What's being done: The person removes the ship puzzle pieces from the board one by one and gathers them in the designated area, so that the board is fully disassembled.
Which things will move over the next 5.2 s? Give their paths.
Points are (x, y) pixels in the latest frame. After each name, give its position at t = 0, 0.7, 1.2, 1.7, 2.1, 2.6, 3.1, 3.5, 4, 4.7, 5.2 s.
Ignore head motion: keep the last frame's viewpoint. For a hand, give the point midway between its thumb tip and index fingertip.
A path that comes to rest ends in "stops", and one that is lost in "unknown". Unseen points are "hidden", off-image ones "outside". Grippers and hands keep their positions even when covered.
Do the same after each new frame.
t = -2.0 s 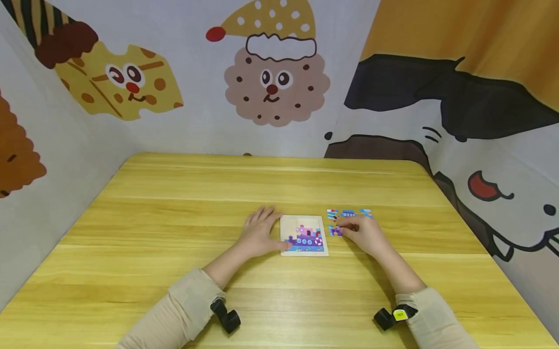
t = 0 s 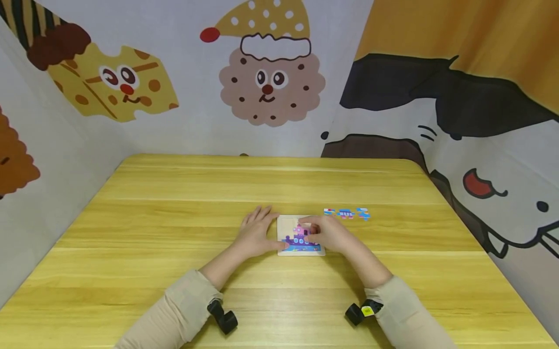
pink ship cabin puzzle piece: (300, 232) (300, 232) (300, 231) (301, 229) (302, 229) (304, 229) (309, 220) (320, 216) (340, 219) (349, 229) (349, 229)
right hand: (303, 231) (302, 232) (303, 232) (304, 233) (305, 230) (305, 229) (313, 219) (324, 213) (343, 216) (354, 225) (353, 225)

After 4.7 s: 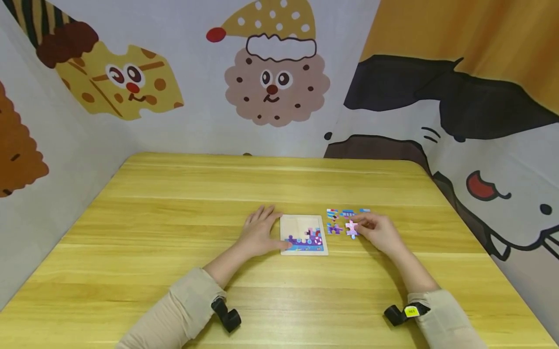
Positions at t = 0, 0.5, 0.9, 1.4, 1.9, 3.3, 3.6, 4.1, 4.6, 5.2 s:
right hand: (356, 225) (356, 225) (357, 225) (353, 222) (335, 228) (319, 236) (320, 235) (320, 236) (319, 237) (323, 234)

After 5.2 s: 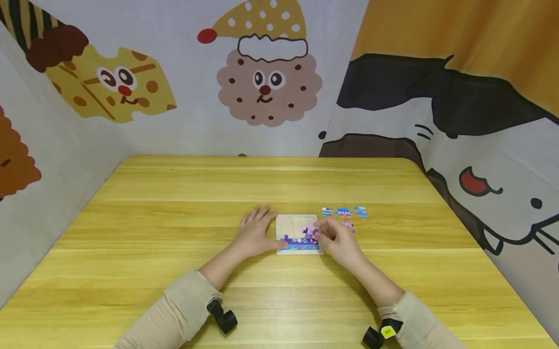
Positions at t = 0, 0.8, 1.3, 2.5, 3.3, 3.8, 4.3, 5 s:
purple and sky-blue edge puzzle piece: (311, 232) (337, 222) (362, 223) (364, 228) stops
right hand: (318, 232) (344, 221) (369, 222) (371, 226) (364, 219) (336, 228) (310, 237) (290, 244)

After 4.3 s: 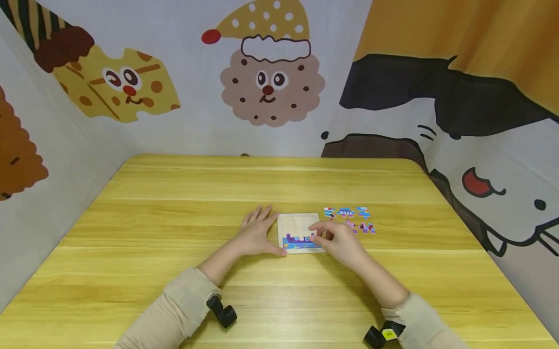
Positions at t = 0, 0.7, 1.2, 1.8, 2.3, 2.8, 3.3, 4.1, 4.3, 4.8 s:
blue ship bow corner puzzle piece: (288, 242) (288, 242) (288, 242) (288, 242) (289, 242) (289, 242) (292, 240) (313, 233) (321, 234) (334, 239)
right hand: (312, 236) (292, 243) (291, 242) (291, 242) (292, 241) (293, 239) (296, 236) (317, 229) (325, 230) (338, 234)

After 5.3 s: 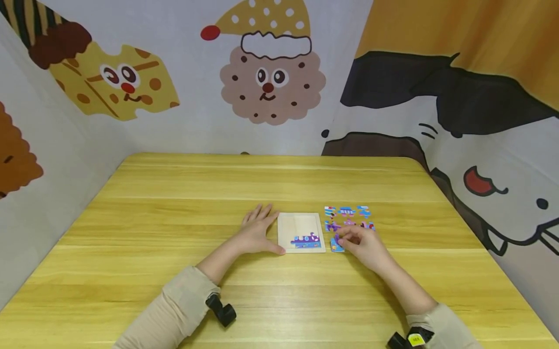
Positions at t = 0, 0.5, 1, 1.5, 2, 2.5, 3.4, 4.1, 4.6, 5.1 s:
ship hull puzzle piece with portholes: (301, 241) (301, 241) (301, 241) (301, 241) (301, 241) (301, 242) (301, 242) (301, 242) (302, 241) (315, 235)
right hand: (339, 240) (337, 241) (334, 236) (316, 237) (305, 240) (304, 244) (306, 244) (307, 244) (309, 241) (323, 235)

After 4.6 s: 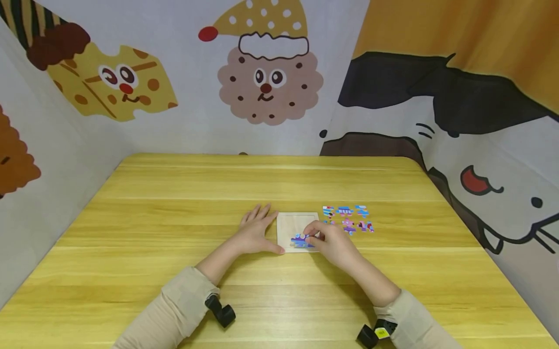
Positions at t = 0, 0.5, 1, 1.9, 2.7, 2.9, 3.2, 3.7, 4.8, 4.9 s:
ship hull puzzle piece with portholes: (300, 240) (312, 235) (335, 232) (351, 242) (350, 243) (350, 243) (350, 244) hidden hidden hidden
right hand: (307, 241) (320, 234) (344, 234) (358, 241) (357, 241) (357, 241) (354, 239) (333, 239) (315, 240) (315, 241)

